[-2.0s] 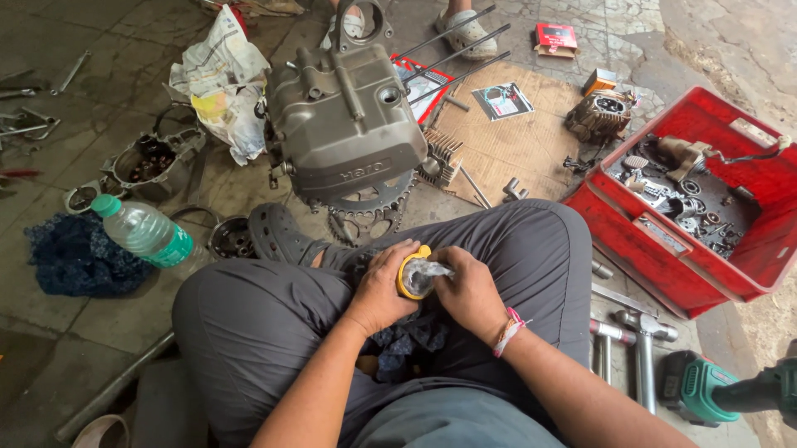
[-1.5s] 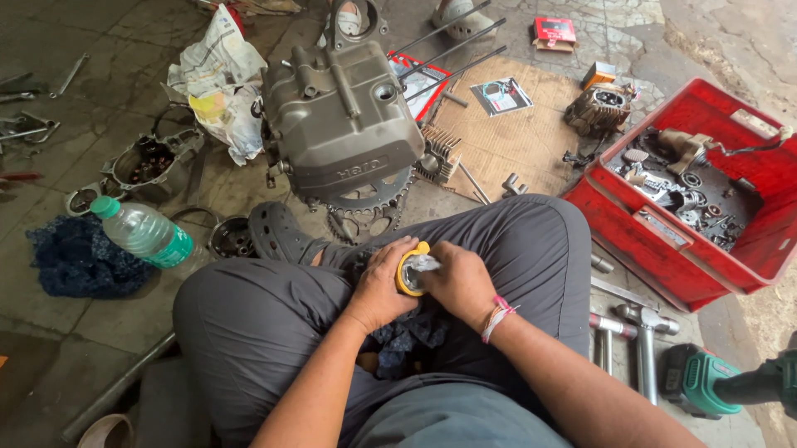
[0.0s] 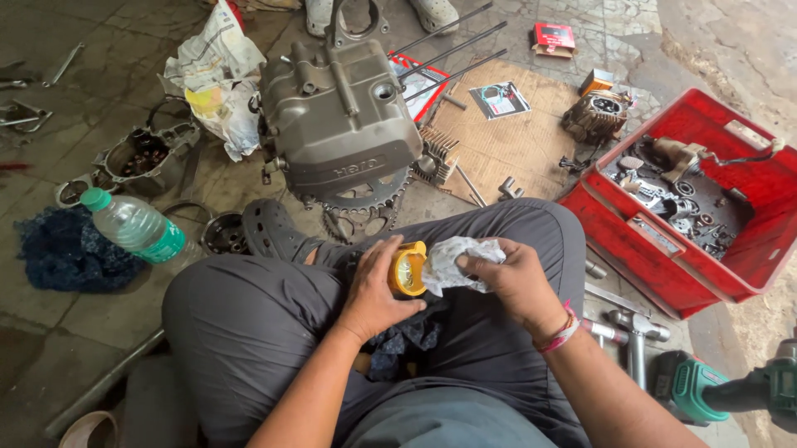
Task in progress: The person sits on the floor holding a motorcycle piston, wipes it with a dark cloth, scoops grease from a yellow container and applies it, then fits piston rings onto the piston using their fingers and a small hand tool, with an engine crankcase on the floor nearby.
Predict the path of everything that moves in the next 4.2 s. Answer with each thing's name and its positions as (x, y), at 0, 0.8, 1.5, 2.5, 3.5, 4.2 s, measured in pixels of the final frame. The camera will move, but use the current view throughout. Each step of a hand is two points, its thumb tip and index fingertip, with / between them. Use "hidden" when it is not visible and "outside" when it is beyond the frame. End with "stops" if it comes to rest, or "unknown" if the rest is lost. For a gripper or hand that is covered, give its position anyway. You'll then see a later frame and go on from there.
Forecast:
silver piston: hidden (420, 331) hidden (400, 328) (411, 184) (352, 70)
crumpled white plastic wrapper: (460, 264) (430, 296) (383, 369) hidden hidden hidden
left hand: (419, 304)/(401, 238) (417, 331)/(412, 301) (437, 353)/(435, 335) (385, 329)/(403, 294) (358, 277)/(389, 290) (376, 306)/(365, 286)
right hand: (462, 263)/(463, 253) (452, 280)/(449, 289) (388, 397)/(372, 329) (625, 423)/(637, 400) (398, 213)/(419, 165) (384, 86)/(404, 51)

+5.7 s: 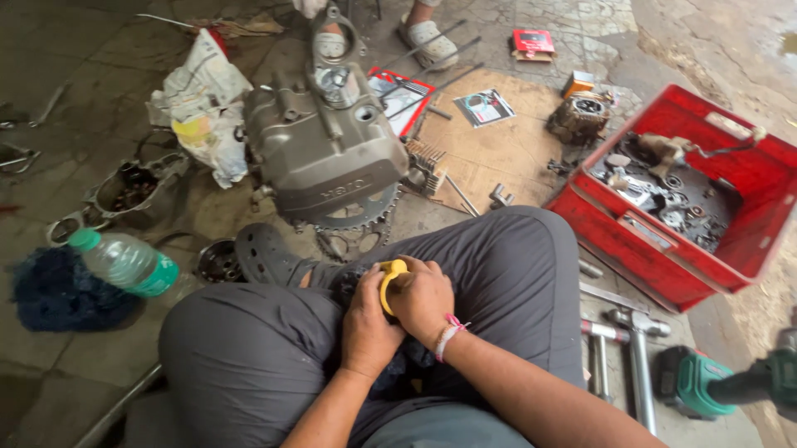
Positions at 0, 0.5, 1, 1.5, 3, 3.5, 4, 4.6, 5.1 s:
yellow plastic container: (391, 285) (395, 282) (413, 297) (357, 309) (137, 326) stops
small zip bag with pale green paper: hidden (397, 283) (456, 271) (489, 274) (389, 302) (410, 302) (410, 292) (422, 289) (435, 298)
left hand: (410, 309)/(382, 270) (414, 306)/(379, 264) (430, 320)/(395, 274) (377, 340)/(325, 285) (387, 302)/(367, 265) (388, 282)/(384, 278) (413, 308)/(421, 310) (412, 317)/(412, 309) (423, 325)/(426, 320)
right hand: (389, 285)/(392, 276) (403, 298)/(403, 284) (475, 260)/(472, 264) (496, 278)/(490, 259) (409, 305)/(416, 309) (438, 295)/(434, 301) (435, 327)/(424, 307) (435, 310)/(432, 280) (439, 300)/(433, 294)

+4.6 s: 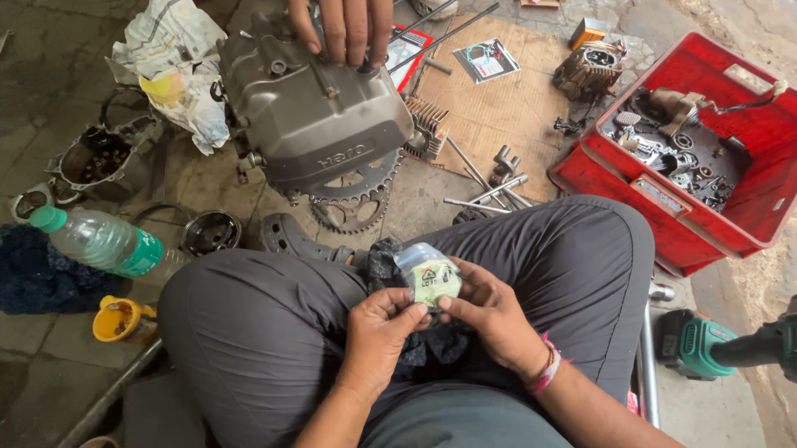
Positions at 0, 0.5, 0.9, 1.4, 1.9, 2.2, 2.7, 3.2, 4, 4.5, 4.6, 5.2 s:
small zip bag with pale green paper: (430, 276) (443, 286) (443, 284) (425, 300) (422, 304) (422, 310) (425, 319) (428, 321) (433, 307) (432, 289) (428, 295) (428, 302)
left hand: (419, 306)/(419, 298) (431, 315)/(434, 309) (429, 314)/(432, 304) (437, 303)/(437, 285) (429, 295)/(437, 292) (427, 295)/(438, 301) (430, 307)/(439, 312) (438, 313)/(446, 313) (436, 309)/(430, 298) (434, 280)/(434, 289) (433, 283)/(436, 293) (426, 290)/(433, 289)
right hand: (444, 299)/(440, 266) (449, 289)/(442, 282) (461, 273)/(449, 279) (451, 291)/(445, 290) (450, 291)/(441, 292) (451, 295)/(444, 292) (444, 304)/(441, 304) (450, 308)/(442, 308) (458, 281)/(457, 286) (437, 293)/(438, 293) (437, 294)/(437, 295) (445, 293)/(443, 294)

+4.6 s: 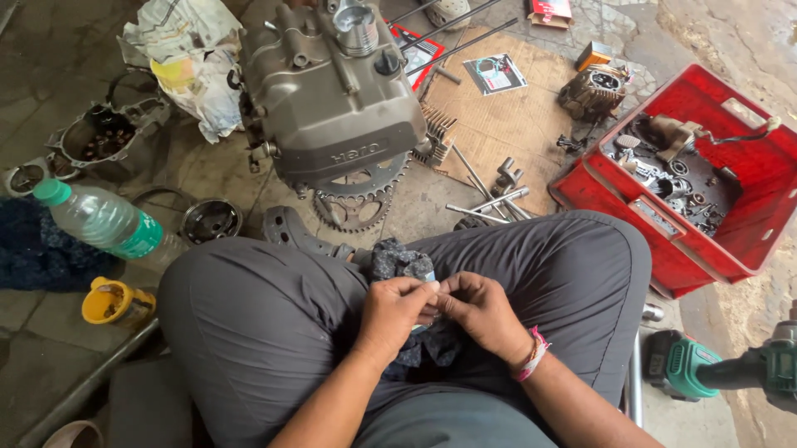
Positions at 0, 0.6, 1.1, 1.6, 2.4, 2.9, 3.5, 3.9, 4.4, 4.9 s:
small zip bag with pale green paper: (427, 296) (428, 304) (437, 303) (430, 300) (435, 289) (429, 295) (419, 298) (374, 236) (370, 243) (373, 247)
left hand: (433, 285)/(435, 295) (426, 291)/(433, 291) (428, 294)/(430, 296) (425, 293)/(426, 300) (414, 287)/(399, 265) (406, 278)/(407, 281) (399, 280)/(408, 285) (353, 226)/(361, 232) (354, 232)/(363, 234) (354, 235)/(365, 237)
right hand: (436, 296)/(436, 297) (444, 296)/(442, 297) (448, 294)/(443, 293) (441, 292)/(442, 289) (449, 297)/(442, 289) (445, 307)/(435, 297) (428, 316)/(431, 306) (416, 154)/(423, 154) (359, 79)/(359, 73) (426, 179)/(421, 173)

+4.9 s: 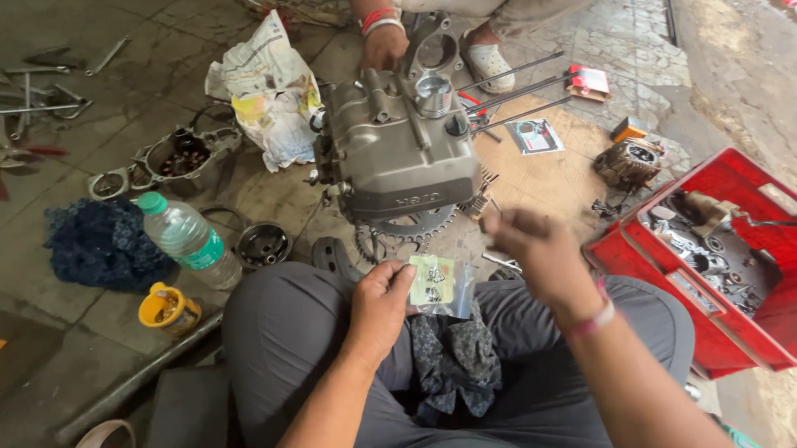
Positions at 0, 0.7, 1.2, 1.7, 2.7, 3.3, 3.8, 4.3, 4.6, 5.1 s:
silver piston: (433, 96) (433, 96) (433, 96) (433, 96) (433, 96) (434, 95) (466, 177) (487, 345) (493, 355) (481, 357)
small zip bag with pale green paper: (440, 285) (270, 264) (142, 324) (161, 345) stops
left hand: (412, 269)/(420, 272) (222, 281)/(237, 285) (106, 342)/(103, 353) (208, 319)/(200, 306) (499, 214)/(479, 175) (431, 112)/(450, 80) (484, 194)/(464, 177) (492, 363)/(488, 322) (501, 389)/(498, 325) (494, 384)/(478, 333)
right hand: (490, 226)/(483, 219) (522, 294)/(514, 289) (511, 319)/(504, 316) (504, 322)/(501, 317) (513, 346)/(502, 343) (508, 351)/(501, 349) (510, 348)/(505, 344) (534, 360)/(522, 352) (537, 370)/(530, 364) (523, 366)/(512, 360)

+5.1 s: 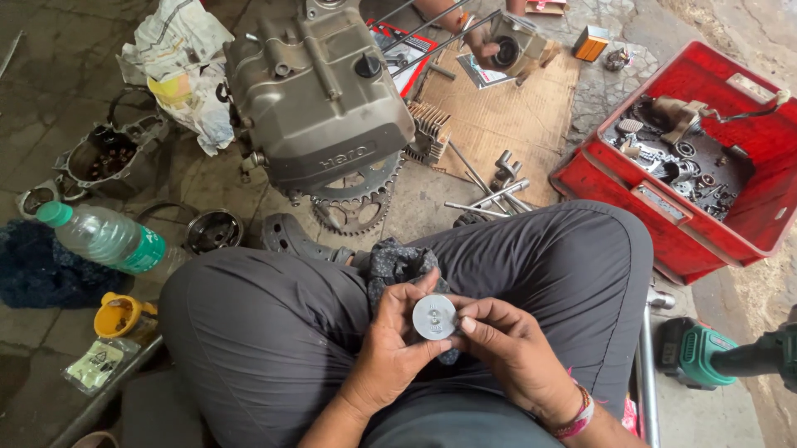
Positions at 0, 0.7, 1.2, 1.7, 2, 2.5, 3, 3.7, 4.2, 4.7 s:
left hand: (447, 342)/(425, 294) (442, 345)/(426, 287) (429, 339)/(421, 298) (431, 344)/(429, 304) (431, 343)/(431, 305) (434, 347)/(435, 305) (435, 350)/(434, 304) (416, 334)/(444, 297) (429, 327)/(446, 303) (432, 327)/(451, 309)
right hand: (471, 320)/(461, 315) (463, 328)/(457, 321) (463, 342)/(463, 337) (451, 326)/(451, 322) (449, 325)/(450, 323) (448, 328)/(452, 325) (445, 332)/(442, 325) (446, 337)/(442, 321) (443, 342)/(441, 331) (459, 347)/(457, 328)

